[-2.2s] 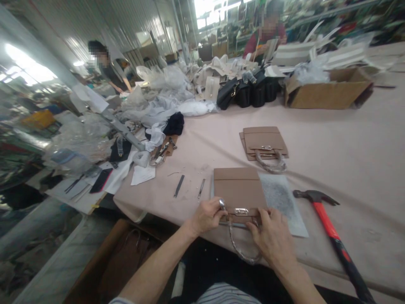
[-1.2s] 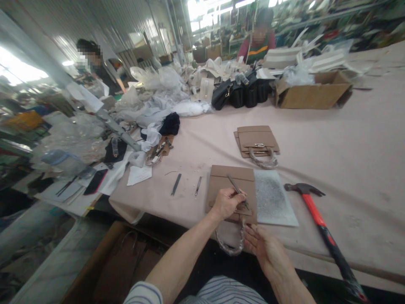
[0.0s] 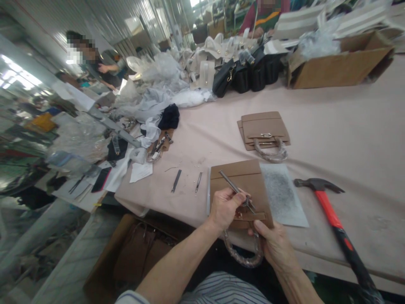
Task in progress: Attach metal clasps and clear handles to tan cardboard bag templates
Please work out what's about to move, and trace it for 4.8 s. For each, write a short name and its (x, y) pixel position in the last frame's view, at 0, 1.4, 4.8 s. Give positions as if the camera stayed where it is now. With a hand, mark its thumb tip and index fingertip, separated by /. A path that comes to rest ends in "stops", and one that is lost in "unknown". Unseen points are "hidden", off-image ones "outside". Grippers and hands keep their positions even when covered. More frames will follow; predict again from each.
tan bag panel with clasp and wrapped handle: (240, 193) (232, 192) (226, 187)
red and black claw hammer: (328, 209) (328, 209) (341, 197)
silver two-prong punch: (237, 191) (233, 190) (254, 192)
left hand: (245, 192)/(248, 196) (244, 199)/(244, 198) (252, 204)/(250, 203)
right hand: (254, 221)/(252, 217) (246, 221)/(242, 219) (343, 222)/(345, 242)

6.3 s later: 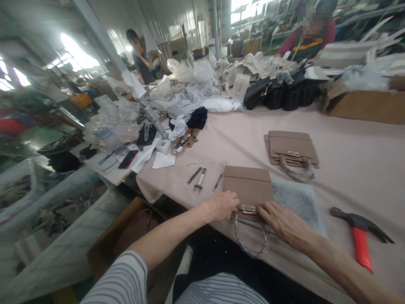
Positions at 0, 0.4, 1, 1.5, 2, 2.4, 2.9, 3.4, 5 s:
dark flat metal chisel: (194, 175) (194, 175) (194, 175) (197, 171) (206, 170) (236, 192) (238, 199) (239, 199) (246, 205)
left hand: (237, 211)/(234, 209) (232, 215)/(234, 214) (216, 189)/(220, 188) (201, 174)/(197, 175) (214, 173)/(208, 174) (244, 198)/(237, 193) (242, 204)/(241, 201) (243, 204)/(244, 203) (248, 210)/(250, 208)
right hand: (270, 216)/(260, 216) (270, 223)/(268, 229) (272, 219)/(265, 213) (267, 217)/(264, 212) (266, 216)/(264, 212) (267, 216)/(264, 212) (266, 217)/(264, 213) (266, 216)/(263, 212) (358, 232)/(354, 252)

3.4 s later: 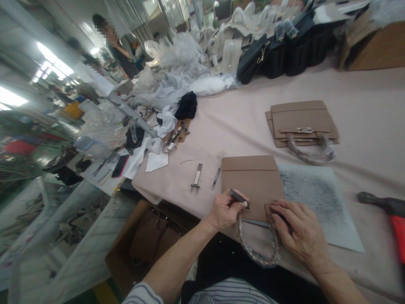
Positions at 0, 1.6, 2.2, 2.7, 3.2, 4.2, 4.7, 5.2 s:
red and black claw hammer: (398, 231) outside (381, 214) (302, 239) (335, 234) (386, 227) stops
dark flat metal chisel: (239, 198) (249, 201) (252, 198) (249, 204) (248, 201) (240, 200) (244, 200) (245, 198)
left hand: (245, 203)/(246, 201) (252, 210)/(253, 206) (252, 209)/(253, 204) (250, 209)/(252, 206) (254, 209)/(252, 204) (246, 204)/(248, 203) (250, 203)/(252, 204) (253, 202)/(253, 202)
right hand: (274, 215)/(270, 210) outside (327, 245)/(339, 251) (324, 259)/(333, 267) unknown

